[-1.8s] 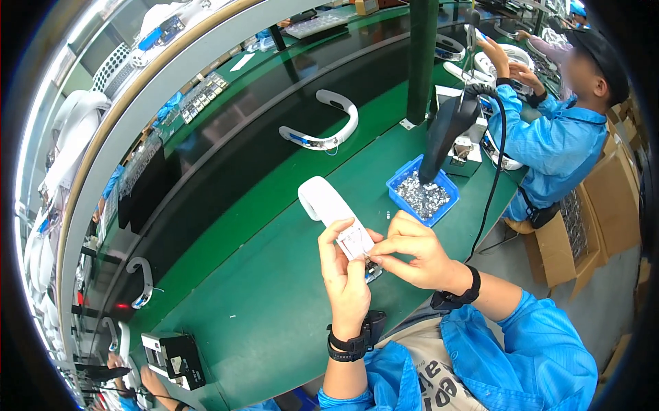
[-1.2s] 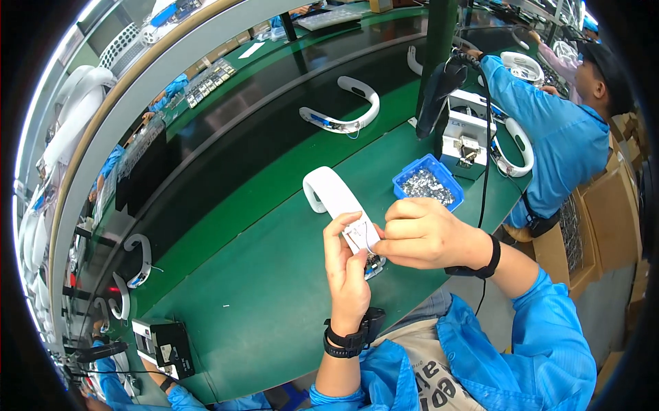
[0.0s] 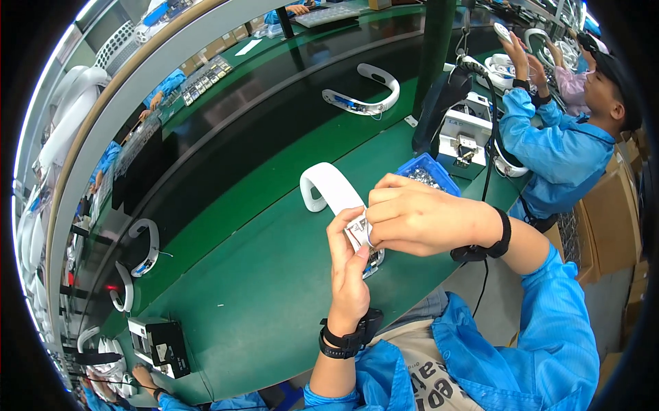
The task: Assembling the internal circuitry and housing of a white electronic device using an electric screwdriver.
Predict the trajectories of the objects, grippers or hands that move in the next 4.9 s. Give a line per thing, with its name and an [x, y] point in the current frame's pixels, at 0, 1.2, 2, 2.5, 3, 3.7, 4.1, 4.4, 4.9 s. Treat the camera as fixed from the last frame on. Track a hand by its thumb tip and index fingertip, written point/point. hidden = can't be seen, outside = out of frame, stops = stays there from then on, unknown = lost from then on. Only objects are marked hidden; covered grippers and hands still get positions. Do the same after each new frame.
white U-shaped device housing: [339, 195] [336, 199] [336, 199] [287, 171] [277, 219] [307, 145] [366, 103] stops
white U-shaped device housing: [153, 244] [153, 244] [153, 244] [153, 244] [153, 244] [144, 215] [144, 309] [161, 328] [230, 305]
left hand: [366, 250]/[353, 207] [371, 260]/[351, 205] [371, 250]/[344, 207] [269, 299]/[250, 278] [205, 234]/[200, 228] [201, 182]/[204, 187] [221, 254]/[238, 244] [236, 253]/[224, 233] [298, 257]/[295, 227]
right hand: [384, 247]/[383, 242] [394, 254]/[387, 246] [393, 249]/[384, 234] [277, 182]/[268, 172] [274, 240]/[253, 229] [311, 181]/[298, 166] [414, 186]/[405, 174] [431, 182]/[424, 171] [429, 179]/[423, 174]

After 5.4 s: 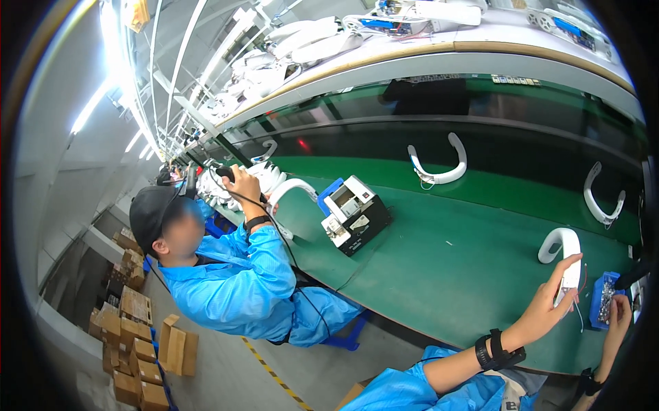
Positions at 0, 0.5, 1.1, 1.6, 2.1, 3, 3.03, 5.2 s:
white U-shaped device housing: [569, 254] [590, 251] [602, 243] [605, 244] [609, 253] [630, 271] [631, 272] [597, 307]
left hand: [574, 288]/[579, 254] [548, 299]/[561, 253] [556, 292]/[562, 255] [561, 289]/[566, 258] [557, 288]/[563, 260] [572, 289]/[575, 272] [574, 289]/[575, 272] [554, 298]/[556, 300]
right hand: [615, 303]/[613, 303] [570, 297]/[577, 289] [565, 296]/[573, 288] [569, 298]/[572, 296] unknown

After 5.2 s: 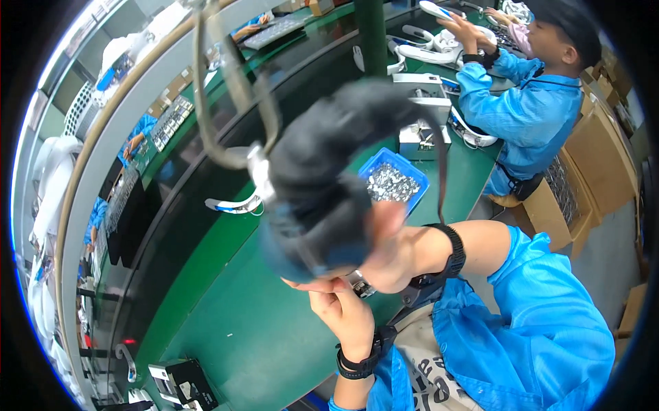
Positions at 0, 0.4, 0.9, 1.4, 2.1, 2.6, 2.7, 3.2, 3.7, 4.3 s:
white U-shaped device housing: [353, 282] [314, 240] [319, 226] [341, 218] [337, 215] [322, 204] [320, 203] [289, 231] [298, 228] [300, 237]
black electric screwdriver: [317, 206] [454, 90] [442, 85] [470, 101] [464, 154] [415, 165] [423, 180] [433, 164] [378, 107] [378, 107]
left hand: [336, 270]/[339, 269] [329, 265]/[323, 245] [344, 254]/[331, 239] [372, 241]/[354, 225] [370, 246]/[357, 225] [374, 247]/[350, 230] [369, 247]/[348, 232] [294, 263]/[295, 237] [308, 261]/[308, 235] [318, 276]/[284, 242]
right hand: [398, 216]/[311, 271] [496, 91]/[410, 104] [466, 76]/[421, 91] [518, 87]/[445, 110] [532, 148]/[413, 195] [492, 160]/[350, 232] [493, 188]/[335, 229] [470, 162]/[407, 150] [389, 265]/[379, 253] [359, 274]/[358, 266]

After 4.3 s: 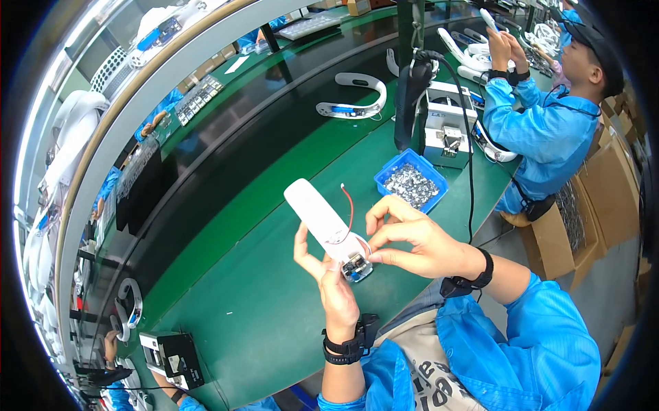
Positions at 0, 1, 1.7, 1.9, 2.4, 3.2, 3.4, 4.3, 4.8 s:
white U-shaped device housing: [323, 219] [346, 202] [351, 197] [344, 203] [332, 214] [292, 152] [296, 163] [324, 152] [324, 152]
left hand: [336, 259]/[305, 223] [353, 258]/[324, 219] [358, 255]/[328, 216] [361, 256]/[337, 221] [360, 250]/[349, 224] [339, 399]/[349, 398] [340, 403]/[349, 401] [331, 391]/[338, 388] [324, 387]/[332, 384]
right hand: [376, 263]/[375, 254] [375, 252]/[375, 242] [382, 249]/[375, 241] [381, 249]/[368, 213] [363, 251]/[346, 227] [293, 165]/[288, 164] [292, 180]/[283, 164] [346, 307]/[333, 294] [349, 305]/[337, 292]

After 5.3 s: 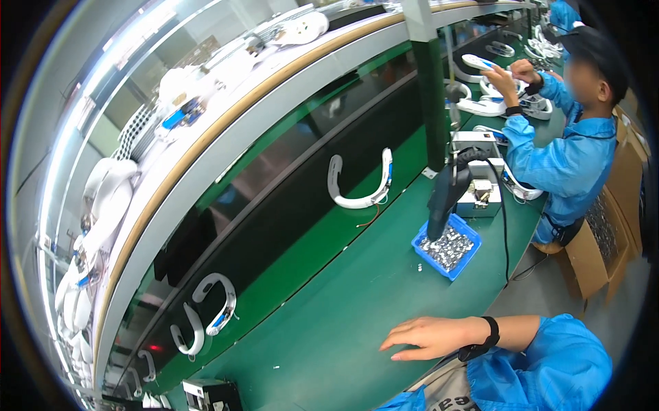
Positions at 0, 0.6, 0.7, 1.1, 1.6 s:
white U-shaped device housing: [230, 298] [230, 298] [230, 298] [230, 298] [249, 271]
left hand: [359, 408]/[368, 404] [357, 383]/[366, 379] [349, 392]/[358, 387] outside [256, 278]/[241, 279]
right hand: [395, 358]/[384, 347] [408, 347]/[398, 340] [409, 344]/[400, 337] [406, 334]/[396, 330] [402, 324]/[395, 322]

